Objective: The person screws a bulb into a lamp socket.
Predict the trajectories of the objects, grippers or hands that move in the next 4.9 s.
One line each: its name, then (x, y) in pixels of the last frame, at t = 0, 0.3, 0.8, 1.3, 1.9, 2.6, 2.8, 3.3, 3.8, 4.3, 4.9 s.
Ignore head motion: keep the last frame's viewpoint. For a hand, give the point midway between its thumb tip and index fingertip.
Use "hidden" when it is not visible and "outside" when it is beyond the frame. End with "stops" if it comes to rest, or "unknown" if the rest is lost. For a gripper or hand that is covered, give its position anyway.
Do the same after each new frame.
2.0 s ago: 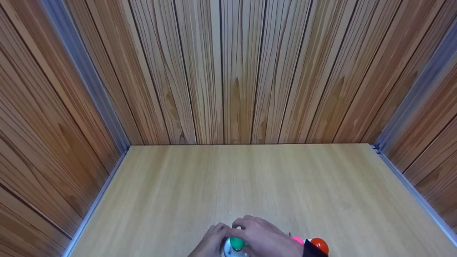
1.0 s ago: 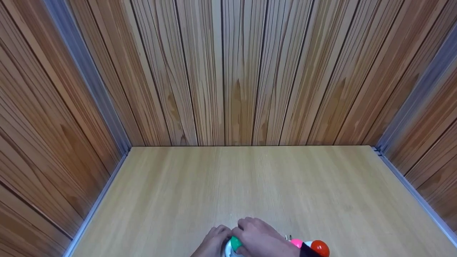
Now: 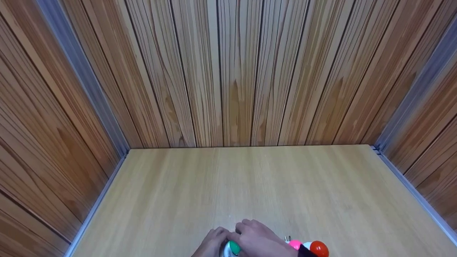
green bulb: (234, 247) (234, 246) (234, 245) (233, 244) (236, 248) (234, 245) (234, 245) (237, 240) (241, 230) (240, 233) (241, 239)
round white lamp socket: (228, 253) (229, 252) (228, 251) (228, 252) (230, 254) (229, 254) (229, 254) (233, 253) (237, 249) (235, 250) (233, 251)
right hand: (235, 246) (235, 246) (239, 245) (238, 248) (234, 249) (239, 249) (239, 250) (240, 243) (243, 234) (242, 240) (241, 242)

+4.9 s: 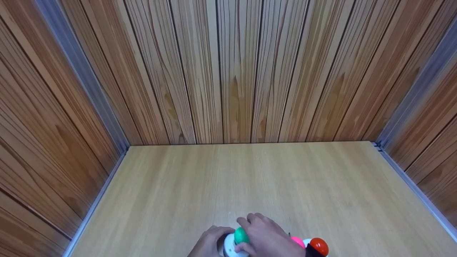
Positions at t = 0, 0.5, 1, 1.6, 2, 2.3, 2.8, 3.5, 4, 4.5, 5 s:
green bulb: (241, 236) (238, 241) (235, 242) (232, 240) (236, 243) stops
right hand: (241, 239) (238, 242) (235, 242) (236, 241) (235, 243) (235, 246) (237, 244) (234, 244) (234, 246) (237, 245) (232, 246)

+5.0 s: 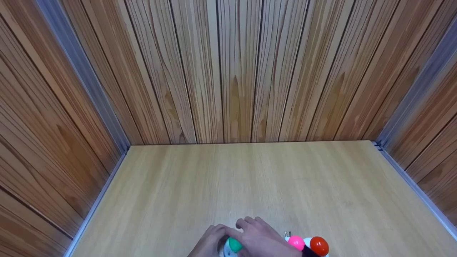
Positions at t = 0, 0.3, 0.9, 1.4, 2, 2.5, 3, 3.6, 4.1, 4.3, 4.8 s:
right hand: (233, 245) (231, 251) (238, 243) (233, 242) (232, 250) (236, 243) (237, 243) (237, 244) (236, 243) (234, 242) (308, 210)

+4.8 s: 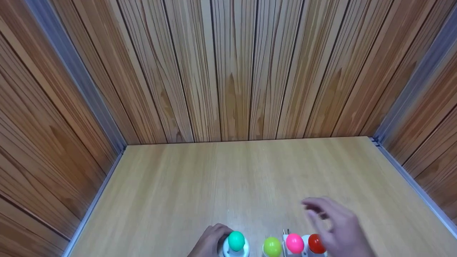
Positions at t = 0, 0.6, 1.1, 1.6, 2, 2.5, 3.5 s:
pink bulb in plug socket: (294, 243) (294, 243) (285, 242) (278, 240) (277, 241) (277, 241) hidden
red bulb in round socket: (315, 244) (317, 244) (308, 243) (300, 240) (299, 241) (299, 240) hidden
left hand: (241, 247) (246, 251) (248, 251) (249, 250) (250, 249) (252, 246) unknown
right hand: (305, 208) (321, 253) (310, 250) (303, 247) stops

